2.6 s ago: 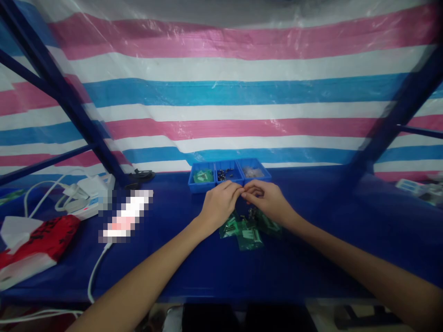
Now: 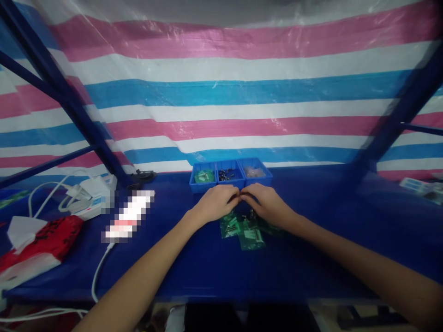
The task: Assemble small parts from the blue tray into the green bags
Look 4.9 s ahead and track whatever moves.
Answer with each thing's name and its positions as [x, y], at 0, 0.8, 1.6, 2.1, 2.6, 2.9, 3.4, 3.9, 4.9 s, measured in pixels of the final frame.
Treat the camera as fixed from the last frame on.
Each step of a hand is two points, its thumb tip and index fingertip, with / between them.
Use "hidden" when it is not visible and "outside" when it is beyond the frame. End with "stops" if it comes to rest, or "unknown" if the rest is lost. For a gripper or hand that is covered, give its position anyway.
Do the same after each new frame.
left hand: [240, 198]/[237, 201] [240, 193]/[240, 193] [242, 192]/[237, 196] [241, 194]/[239, 194] [241, 195]/[240, 192] [243, 192]/[240, 194] [229, 183]/[229, 185] [229, 212]/[225, 204] [237, 182]/[236, 181]
right hand: [243, 196]/[240, 198] [243, 194]/[245, 201] [244, 194]/[242, 197] [247, 190]/[248, 200] [244, 191]/[246, 198] [247, 189]/[242, 190] [238, 176]/[236, 175] [238, 205]/[235, 207] [240, 201]/[237, 193]

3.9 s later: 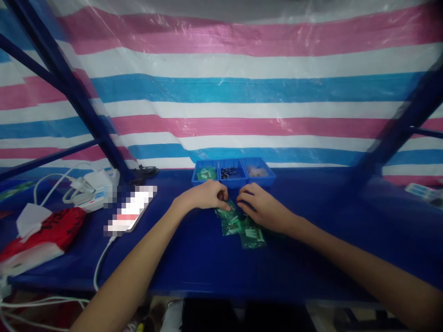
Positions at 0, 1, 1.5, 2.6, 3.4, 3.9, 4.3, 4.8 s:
small clear plastic bag: hidden [236, 187] [240, 184] [245, 184] [247, 186] [244, 183] [244, 181] [249, 182]
left hand: [231, 210]/[226, 202] [240, 180]/[239, 180] [238, 179]/[245, 178] [243, 191]/[247, 175] [246, 191]/[249, 188] [244, 189]/[245, 179] [242, 190]/[244, 173] [245, 195]/[251, 179]
right hand: [241, 203]/[237, 205] [242, 199]/[239, 192] [244, 197]/[240, 190] [250, 188]/[247, 187] [249, 190]/[242, 189] [247, 189]/[244, 192] [246, 189]/[247, 195] [247, 187]/[250, 195]

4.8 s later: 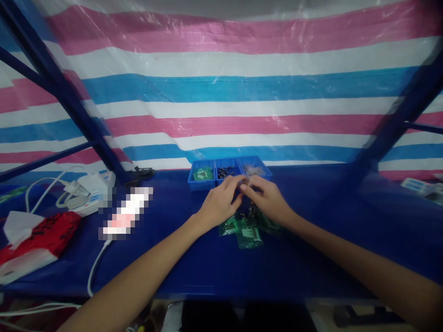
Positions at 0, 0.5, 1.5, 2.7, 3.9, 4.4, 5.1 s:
small clear plastic bag: [244, 182] [241, 175] [253, 170] stops
small black part: hidden hidden hidden hidden [241, 193] [241, 189] [239, 183]
left hand: [241, 195]/[246, 178] [235, 186]/[238, 169] [233, 189]/[239, 184] [232, 190]/[237, 188] [240, 199]/[239, 194] [239, 192]/[238, 191] [239, 187]/[236, 185]
right hand: [242, 187]/[245, 195] [248, 181]/[243, 181] [251, 182]/[245, 184] [247, 204]/[248, 211] [246, 193]/[241, 193] [246, 189]/[242, 188] [247, 187]/[240, 185]

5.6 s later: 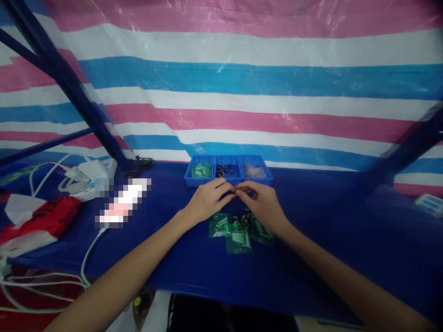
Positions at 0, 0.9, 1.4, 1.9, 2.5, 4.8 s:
left hand: [235, 195]/[234, 194] [231, 194]/[234, 192] [234, 201]/[236, 197] [233, 199]/[234, 197] [230, 205]/[234, 200] [195, 233]/[203, 225]
right hand: [240, 191]/[234, 191] [237, 193]/[234, 193] [236, 196]/[239, 198] [234, 199]/[233, 204] [234, 203]/[234, 206] [270, 213]/[273, 211]

